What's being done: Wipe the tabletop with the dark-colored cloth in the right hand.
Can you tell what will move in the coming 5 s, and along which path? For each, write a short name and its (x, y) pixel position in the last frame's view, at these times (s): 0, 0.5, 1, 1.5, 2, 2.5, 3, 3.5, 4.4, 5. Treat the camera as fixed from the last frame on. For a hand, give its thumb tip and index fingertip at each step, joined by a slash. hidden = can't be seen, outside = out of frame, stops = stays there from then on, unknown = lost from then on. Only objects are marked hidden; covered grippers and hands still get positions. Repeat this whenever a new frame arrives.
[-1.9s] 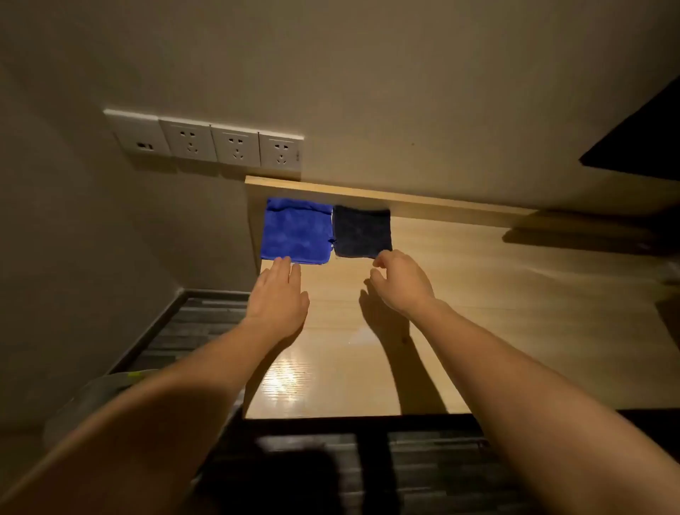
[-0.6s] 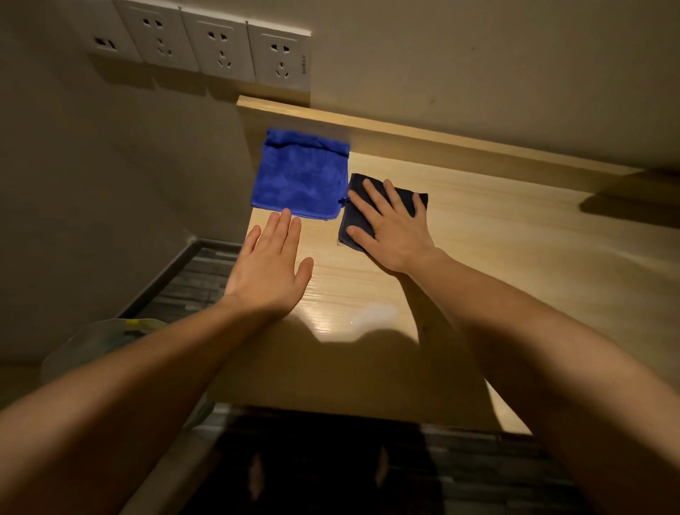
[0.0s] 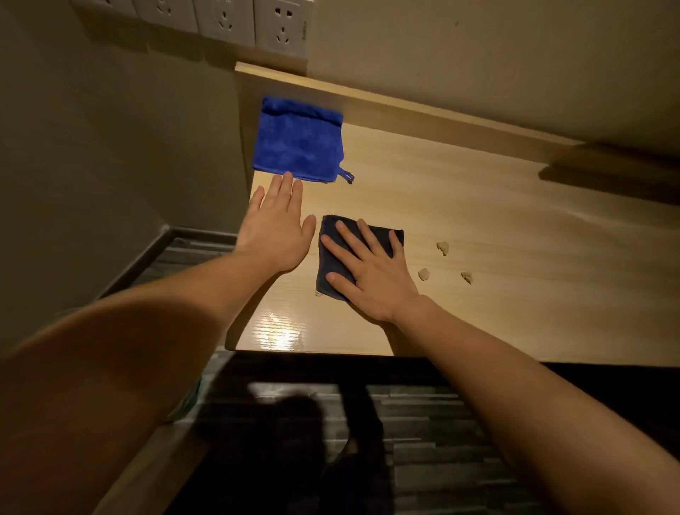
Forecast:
dark navy cloth: (359, 260) (344, 323) (398, 340) (424, 165) (428, 177) (425, 259) (409, 341) (500, 284) (464, 178) (472, 286)
small beige scrap: (443, 248) (443, 248) (443, 248) (443, 248) (443, 248) (435, 313) (388, 393) hidden hidden hidden
small beige scrap: (424, 274) (424, 274) (424, 274) (424, 274) (424, 274) (416, 303) hidden hidden hidden hidden
small beige scrap: (466, 277) (466, 277) (466, 277) (466, 277) (466, 277) (466, 277) (466, 277) (466, 277) (466, 277) (451, 326)
left hand: (312, 211)/(295, 178) (311, 213)/(297, 180) (361, 231)/(348, 198) (365, 231)/(347, 197) (367, 231)/(347, 196) (367, 230)/(348, 196) (368, 236)/(356, 205) (418, 240)/(395, 206) (412, 240)/(394, 206) (417, 238)/(398, 205)
right hand: (331, 271)/(328, 234) (323, 332)/(317, 296) (390, 317)/(373, 304) (409, 158)/(401, 147) (402, 190)/(389, 165) (398, 269)/(383, 241) (388, 353)/(370, 321) (487, 256)/(466, 250) (438, 193)/(422, 173) (452, 304)/(432, 275)

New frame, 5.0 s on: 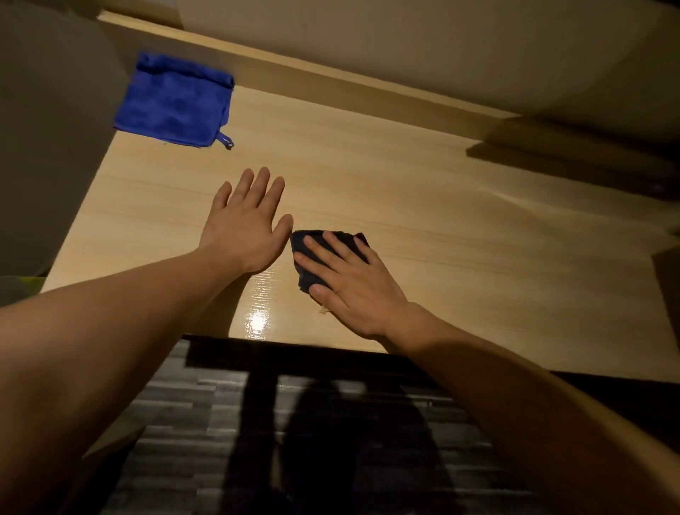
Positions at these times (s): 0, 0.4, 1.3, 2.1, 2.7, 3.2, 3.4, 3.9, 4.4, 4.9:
dark navy cloth: (329, 263) (321, 332) (399, 147) (400, 242) (418, 374) (472, 183) (459, 162) (454, 176) (459, 282) (486, 349)
small beige scrap: (324, 310) (304, 377) hidden hidden hidden hidden hidden hidden hidden hidden
left hand: (287, 210)/(277, 173) (290, 219)/(288, 187) (349, 230)/(333, 193) (352, 229)/(333, 192) (406, 228)/(389, 195) (416, 238)/(398, 203) (417, 238)/(398, 202) (415, 238)/(397, 203) (419, 238)/(397, 204) (470, 238)/(449, 202)
right hand: (314, 284)/(301, 251) (311, 343)/(296, 319) (388, 149)/(381, 131) (387, 262)/(375, 229) (421, 359)/(394, 344) (476, 171)/(464, 160) (453, 158)/(445, 141) (442, 191)/(432, 164) (453, 306)/(442, 268) (503, 337)/(478, 315)

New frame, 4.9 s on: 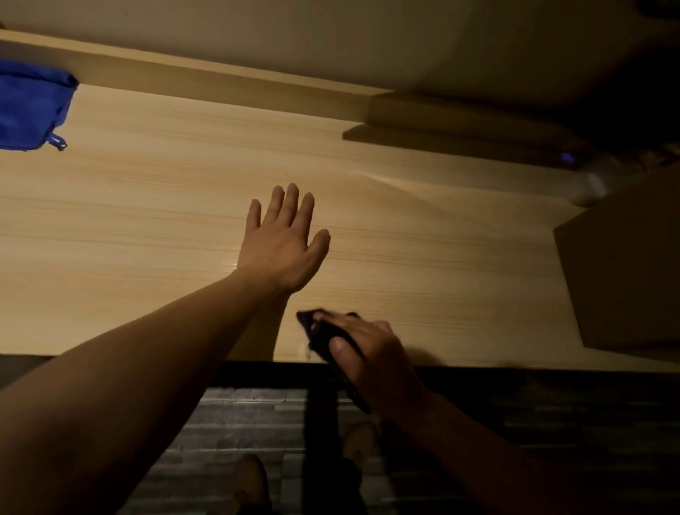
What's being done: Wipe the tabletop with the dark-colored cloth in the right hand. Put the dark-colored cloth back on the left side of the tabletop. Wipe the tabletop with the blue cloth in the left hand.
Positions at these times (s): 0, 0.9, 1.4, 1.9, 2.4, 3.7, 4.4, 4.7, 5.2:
dark navy cloth: (334, 346) (370, 150) (371, 238) (364, 334) (241, 292) (104, 115) stops
bright blue cloth: (28, 105) (28, 105) (28, 105) (28, 105) (28, 105) (28, 105) (14, 110) (4, 128) outside
left hand: (324, 225)/(309, 189) (323, 228)/(309, 190) (325, 227)/(309, 189) (311, 244)/(305, 222) (229, 276)/(266, 272) (12, 80)/(15, 83) (33, 110)/(42, 76) (24, 130)/(29, 90) outside
right hand: (335, 332)/(321, 309) (348, 165)/(344, 138) (352, 261)/(345, 225) (347, 354)/(341, 319) (195, 339)/(200, 231) (143, 123)/(175, 117) (91, 207)/(155, 177) (101, 210)/(155, 179) (91, 210)/(150, 178)

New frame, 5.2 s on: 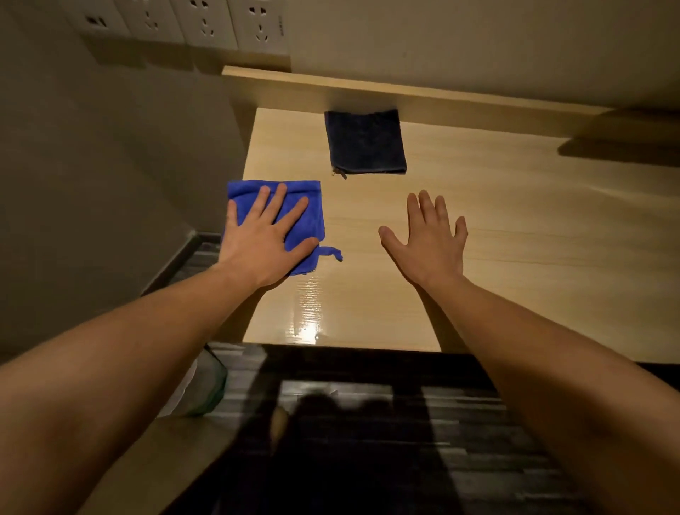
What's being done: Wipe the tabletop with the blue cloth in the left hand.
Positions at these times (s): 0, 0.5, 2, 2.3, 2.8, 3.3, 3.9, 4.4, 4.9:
bright blue cloth: (275, 227) (274, 294) (342, 245) (343, 292) (407, 299) (389, 205) (396, 259) (412, 325) (443, 177)
left hand: (314, 234)/(301, 194) (300, 306)/(290, 266) (393, 252)/(378, 211) (392, 303)/(377, 259) (450, 299)/(428, 265) (446, 207)/(425, 173) (458, 266)/(438, 225) (474, 334)/(454, 291) (501, 177)/(481, 144)
right hand: (387, 226)/(416, 196) (413, 240)/(422, 211) (436, 263)/(443, 231) (439, 263)/(444, 229) (494, 261)/(494, 227) (510, 261)/(516, 227) stops

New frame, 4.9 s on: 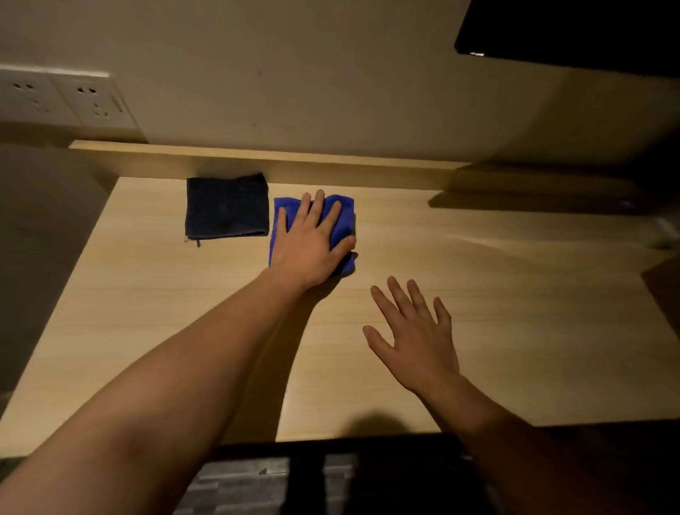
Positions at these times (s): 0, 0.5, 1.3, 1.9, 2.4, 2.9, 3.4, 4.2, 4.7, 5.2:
bright blue cloth: (312, 236) (312, 234) (322, 289) (330, 408) (373, 260) (364, 220) (379, 317) (444, 292) (414, 215) (431, 269)
left hand: (352, 236)/(337, 203) (256, 275)/(241, 245) (255, 275)/(240, 243) (284, 284)/(279, 249) (317, 284)/(300, 249) (319, 282)/(301, 249) (320, 284)/(301, 250) (377, 299)/(354, 265) stops
right hand: (369, 324)/(379, 285) (294, 231)/(301, 201) (275, 292)/(294, 250) (300, 404)/(303, 361) (357, 244)/(359, 223) (330, 222)/(340, 194) (338, 319)/(350, 275) (434, 277)/(427, 256) (386, 215)/(388, 191) (398, 271)/(401, 237)

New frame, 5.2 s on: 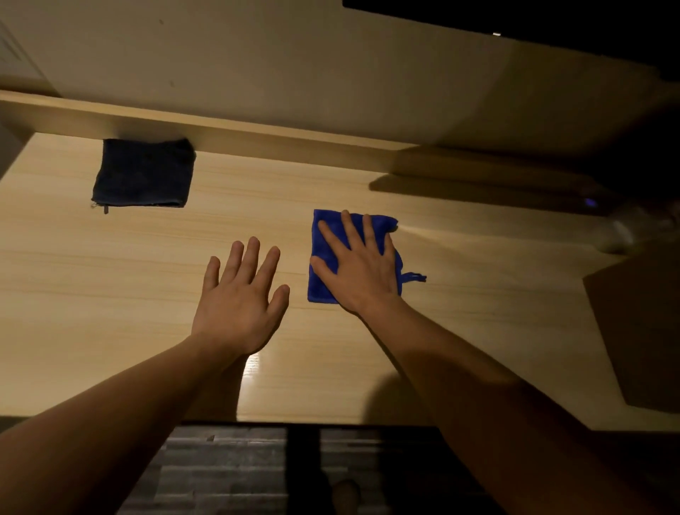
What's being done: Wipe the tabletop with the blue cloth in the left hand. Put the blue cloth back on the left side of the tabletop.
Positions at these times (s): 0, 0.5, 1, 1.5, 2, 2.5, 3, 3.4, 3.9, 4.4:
bright blue cloth: (354, 257) (354, 365) (386, 309) (392, 202) (399, 242) (406, 332) (403, 391) (300, 401) (124, 327) outside
left hand: (283, 282)/(271, 243) (284, 283)/(271, 244) (283, 283)/(271, 245) (283, 283)/(272, 244) (283, 283)/(271, 244) (283, 284)/(271, 246) (276, 298)/(272, 257) (257, 360)/(301, 361) (17, 279)/(96, 270) outside
right hand: (315, 256)/(328, 220) (319, 359)/(330, 315) (372, 295)/(368, 265) (366, 199)/(372, 175) (364, 241)/(374, 209) (366, 327)/(383, 285) (375, 379)/(387, 341) (248, 406)/(267, 330) (168, 271)/(178, 285) (31, 209)/(28, 210)

